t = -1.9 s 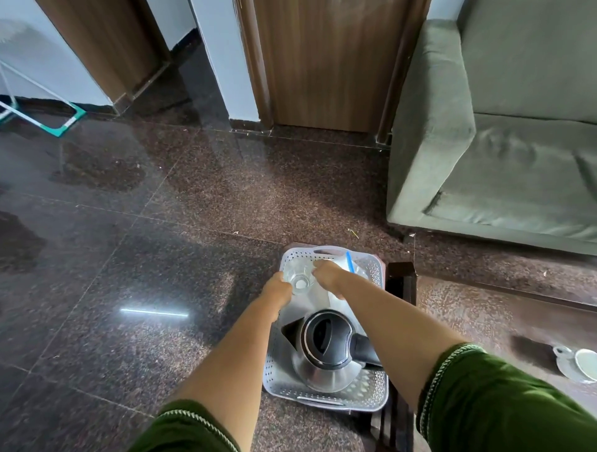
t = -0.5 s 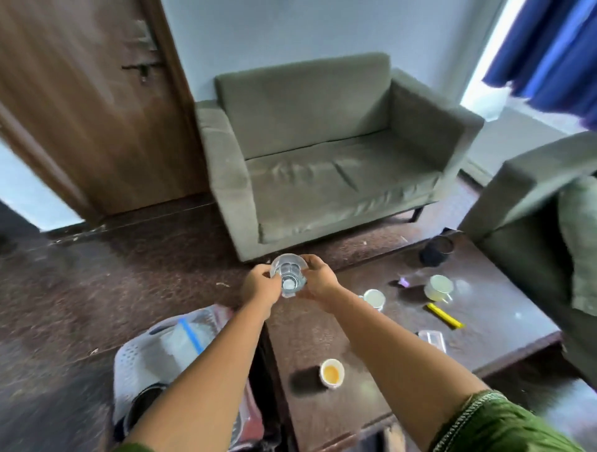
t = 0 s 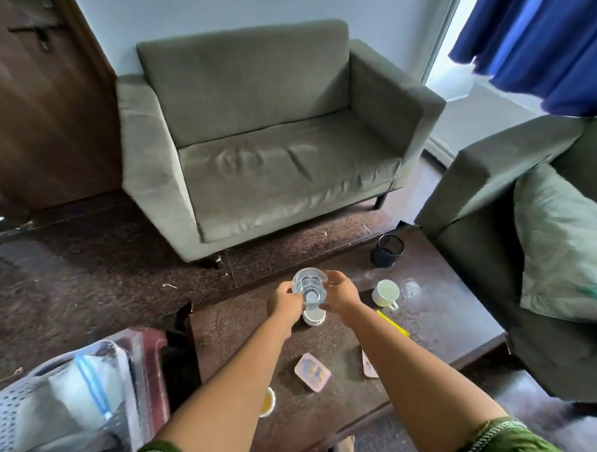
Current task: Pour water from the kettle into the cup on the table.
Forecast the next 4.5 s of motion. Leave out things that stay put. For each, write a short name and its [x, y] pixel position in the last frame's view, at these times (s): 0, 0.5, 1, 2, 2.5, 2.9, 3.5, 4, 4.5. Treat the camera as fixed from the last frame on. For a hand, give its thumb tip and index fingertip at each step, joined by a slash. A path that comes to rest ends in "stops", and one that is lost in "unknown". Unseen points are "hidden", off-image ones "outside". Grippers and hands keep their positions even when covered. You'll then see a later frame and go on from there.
clear plastic cup: [311, 288] [332, 272] stops
steel kettle with black handle: [93, 444] [93, 444] [93, 444] [93, 444] [93, 444] [93, 444] outside outside [99, 427]
left hand: [304, 294]/[305, 288] [322, 285]/[324, 271] [314, 288]/[318, 270] [282, 272]/[270, 262] [131, 353]/[120, 349] outside outside outside outside
right hand: [321, 284]/[320, 277] [343, 270]/[336, 262] [337, 275]/[330, 266] [306, 261]/[307, 255] [149, 339]/[158, 326] outside outside outside outside/[86, 439]

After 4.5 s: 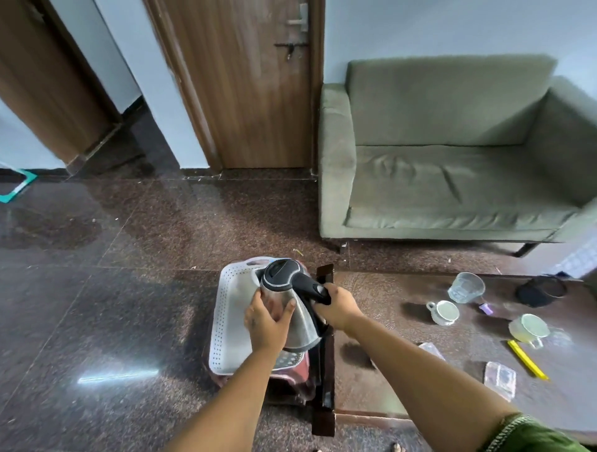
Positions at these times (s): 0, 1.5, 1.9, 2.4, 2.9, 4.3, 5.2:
steel kettle with black handle: [293, 306] [503, 354] [500, 347] [513, 334] [522, 317] [522, 313] [526, 313]
left hand: [295, 301]/[262, 291] [511, 352]/[485, 332] [502, 338]/[471, 321] [518, 329]/[486, 303] [526, 305]/[488, 289] [521, 302]/[485, 289] [524, 303]/[491, 290]
right hand: [317, 304]/[316, 297] [525, 312]/[538, 338] [510, 299]/[520, 322] [542, 295]/[545, 318] [541, 267]/[548, 288] [521, 254]/[527, 275] [528, 254]/[536, 276]

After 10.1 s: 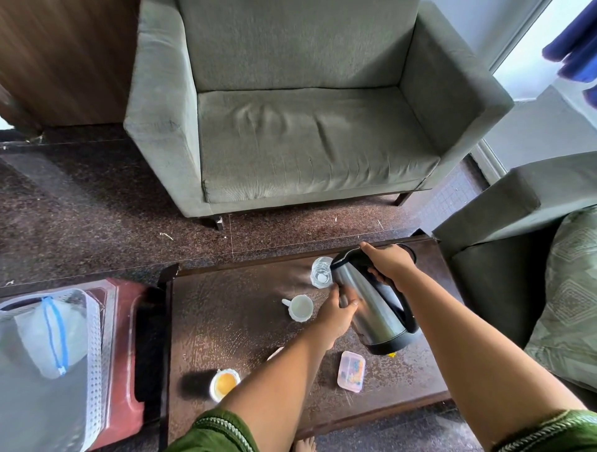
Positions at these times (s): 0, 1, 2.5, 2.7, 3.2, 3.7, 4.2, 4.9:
left hand: [357, 298]/[336, 281] [358, 303]/[338, 283] [355, 300]/[335, 284] [354, 300]/[334, 285] [353, 301]/[333, 285] [355, 303]/[337, 286] [356, 306]/[340, 289] [358, 307]/[345, 290]

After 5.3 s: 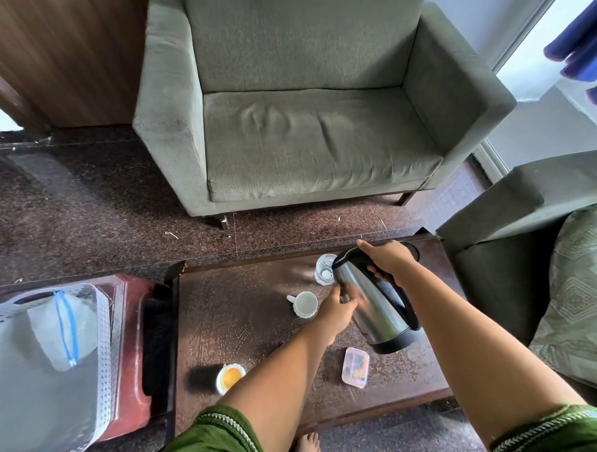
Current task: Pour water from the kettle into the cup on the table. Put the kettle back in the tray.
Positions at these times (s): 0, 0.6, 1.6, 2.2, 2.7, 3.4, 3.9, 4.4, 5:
steel kettle with black handle: [375, 299] [374, 299] [372, 310] [361, 313] [271, 342] outside outside outside outside
left hand: [360, 300]/[347, 284] [359, 295]/[347, 284] [358, 305]/[343, 289] [344, 288]/[327, 286] [275, 312]/[242, 301] outside outside outside outside
right hand: [356, 240]/[370, 266] [358, 238]/[369, 268] [387, 273]/[384, 302] [386, 285]/[381, 318] [303, 301]/[317, 340] outside outside [10, 445]/outside [62, 416]/[45, 409]

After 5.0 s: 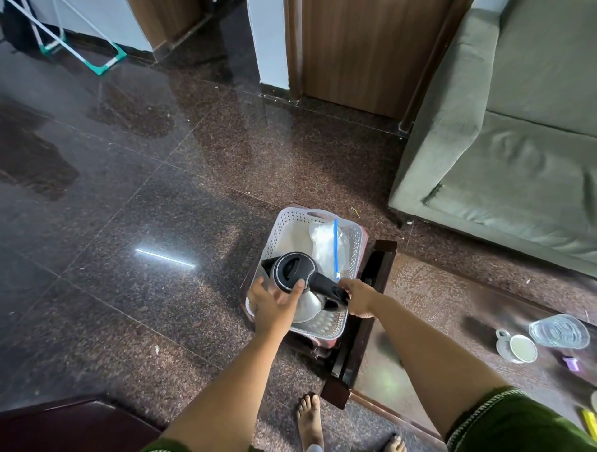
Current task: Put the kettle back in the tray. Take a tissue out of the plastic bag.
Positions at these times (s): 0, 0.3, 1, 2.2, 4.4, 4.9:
plastic bag with blue zipper: [329, 247] [329, 247] [337, 230] [396, 268] [452, 282] [415, 267]
left hand: [303, 282]/[264, 277] [322, 243]/[303, 232] [327, 245]/[326, 233] [407, 200]/[398, 210] [529, 282]/[514, 278] [377, 237]/[377, 243]
right hand: [345, 309]/[333, 297] [360, 264]/[348, 260] [341, 240]/[334, 233] [453, 226]/[449, 234] unknown

